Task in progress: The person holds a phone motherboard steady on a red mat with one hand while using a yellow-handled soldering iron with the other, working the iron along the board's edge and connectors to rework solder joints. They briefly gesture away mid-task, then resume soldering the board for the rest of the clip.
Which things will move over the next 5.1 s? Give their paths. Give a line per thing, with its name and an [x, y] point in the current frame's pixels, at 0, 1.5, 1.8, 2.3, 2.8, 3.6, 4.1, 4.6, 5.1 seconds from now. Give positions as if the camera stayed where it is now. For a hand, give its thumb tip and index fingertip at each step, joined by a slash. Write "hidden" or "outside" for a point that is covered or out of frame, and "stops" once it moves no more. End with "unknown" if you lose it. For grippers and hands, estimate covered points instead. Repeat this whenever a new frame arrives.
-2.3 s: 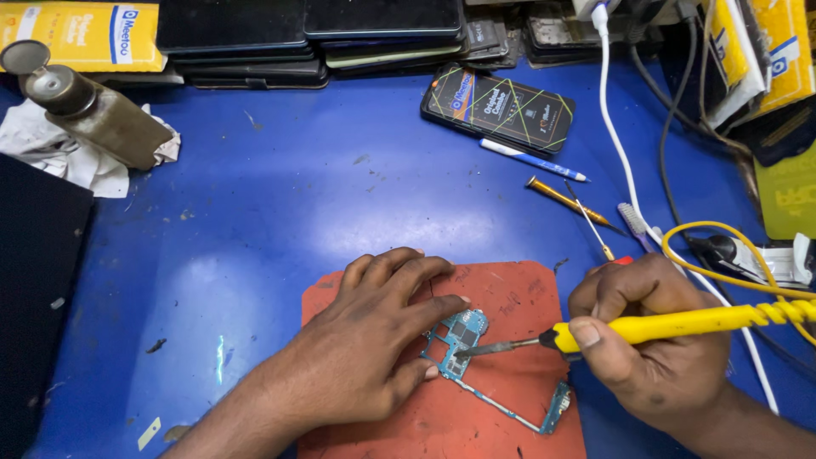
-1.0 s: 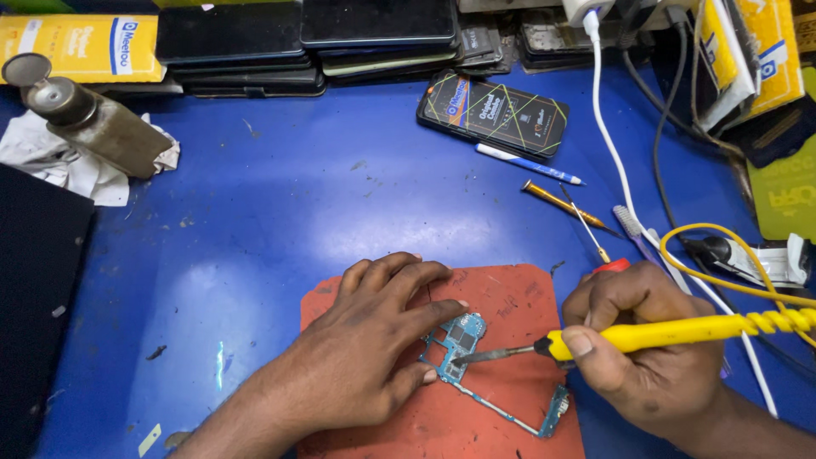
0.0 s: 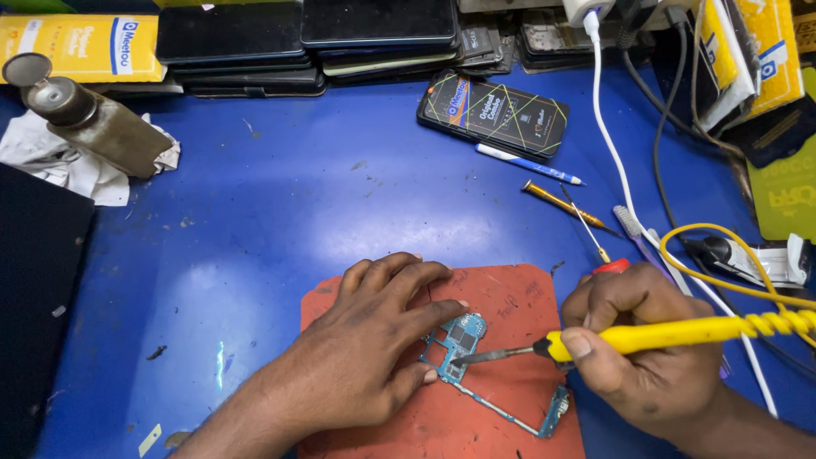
yellow soldering iron: [640, 337] [643, 328] [638, 338] [641, 337] [638, 337] [651, 321] [652, 329] stops
right hand: [573, 329]/[600, 321] [577, 325]/[605, 317] [571, 332]/[597, 322] [574, 329]/[601, 321] [570, 331]/[600, 321] [582, 313]/[611, 308] [583, 319]/[611, 314] stops

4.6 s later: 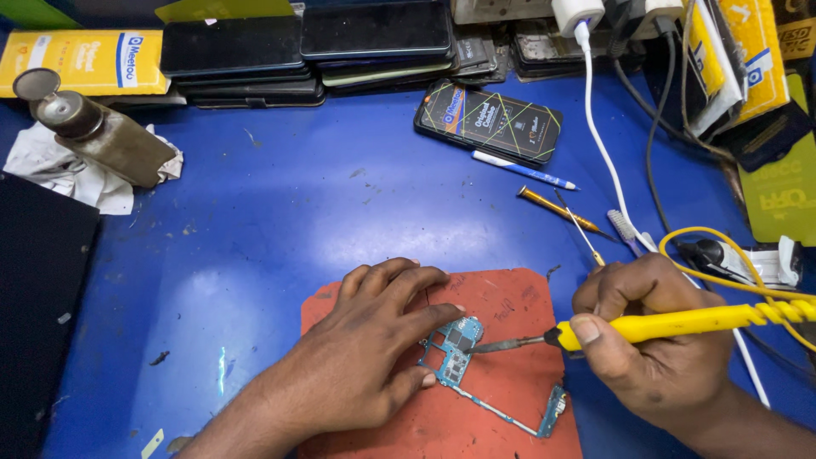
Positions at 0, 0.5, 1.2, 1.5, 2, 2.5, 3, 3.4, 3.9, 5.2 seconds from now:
right hand: [580, 318]/[610, 314] [581, 319]/[609, 317] [581, 320]/[608, 318] [579, 319]/[606, 316] [572, 323]/[600, 318] [564, 327]/[592, 319] [567, 329]/[595, 324] [570, 331]/[595, 325] [577, 326]/[605, 320] [580, 325]/[605, 322]

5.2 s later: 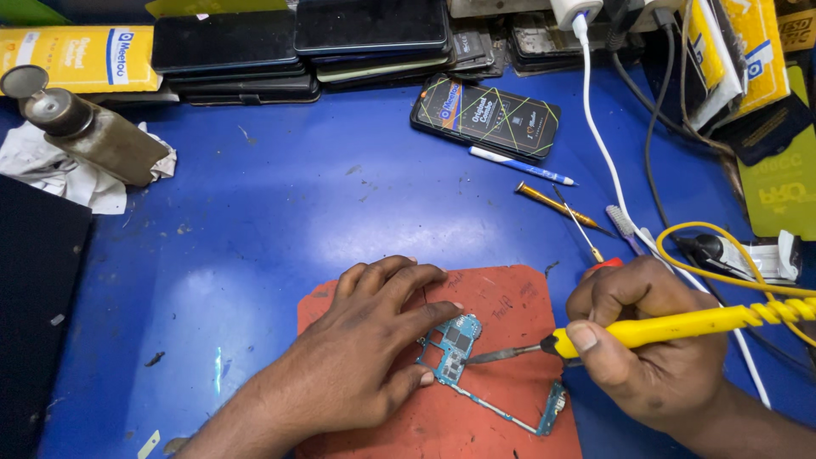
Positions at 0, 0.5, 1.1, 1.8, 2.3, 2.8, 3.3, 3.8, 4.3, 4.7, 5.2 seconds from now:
right hand: [578, 321]/[604, 318] [576, 324]/[603, 322] [576, 328]/[599, 321] [574, 329]/[602, 323] [569, 335]/[595, 329] [563, 335]/[588, 327] [561, 334]/[587, 326] [561, 332]/[588, 325] [565, 328]/[591, 323] [564, 330]/[593, 323] [569, 325]/[596, 320]

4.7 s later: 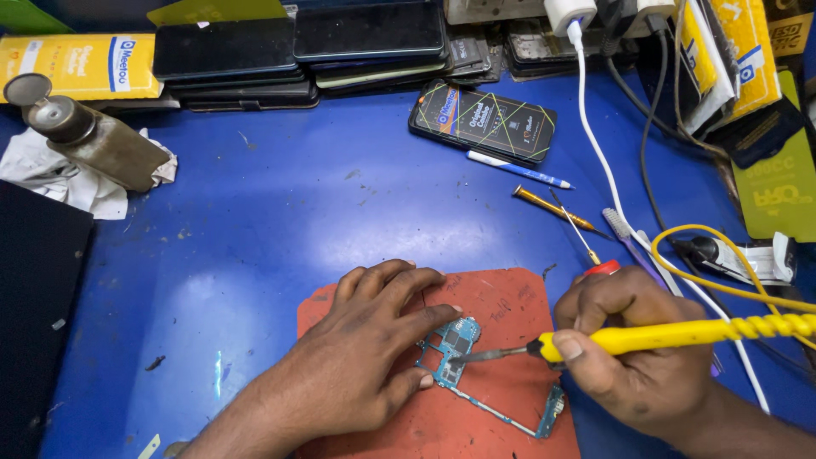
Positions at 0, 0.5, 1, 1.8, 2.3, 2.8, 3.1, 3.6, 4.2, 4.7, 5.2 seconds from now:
left hand: [415, 381]/[454, 312] [417, 382]/[456, 313] [417, 382]/[452, 314] [427, 384]/[443, 313] [430, 384]/[453, 316] [420, 385]/[452, 322] [418, 386]/[455, 324] [413, 385]/[449, 323] [417, 384]/[454, 320] [421, 384]/[452, 315] [437, 391]/[446, 312]

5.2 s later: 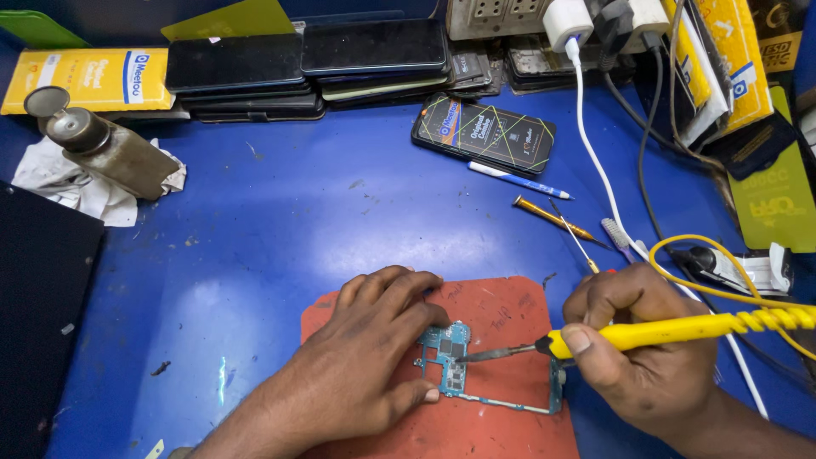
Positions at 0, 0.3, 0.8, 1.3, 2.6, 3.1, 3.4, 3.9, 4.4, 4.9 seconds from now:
left hand: [438, 399]/[447, 320] [435, 400]/[431, 323] [436, 405]/[431, 324] [438, 413]/[428, 326] [439, 414]/[423, 321] stops

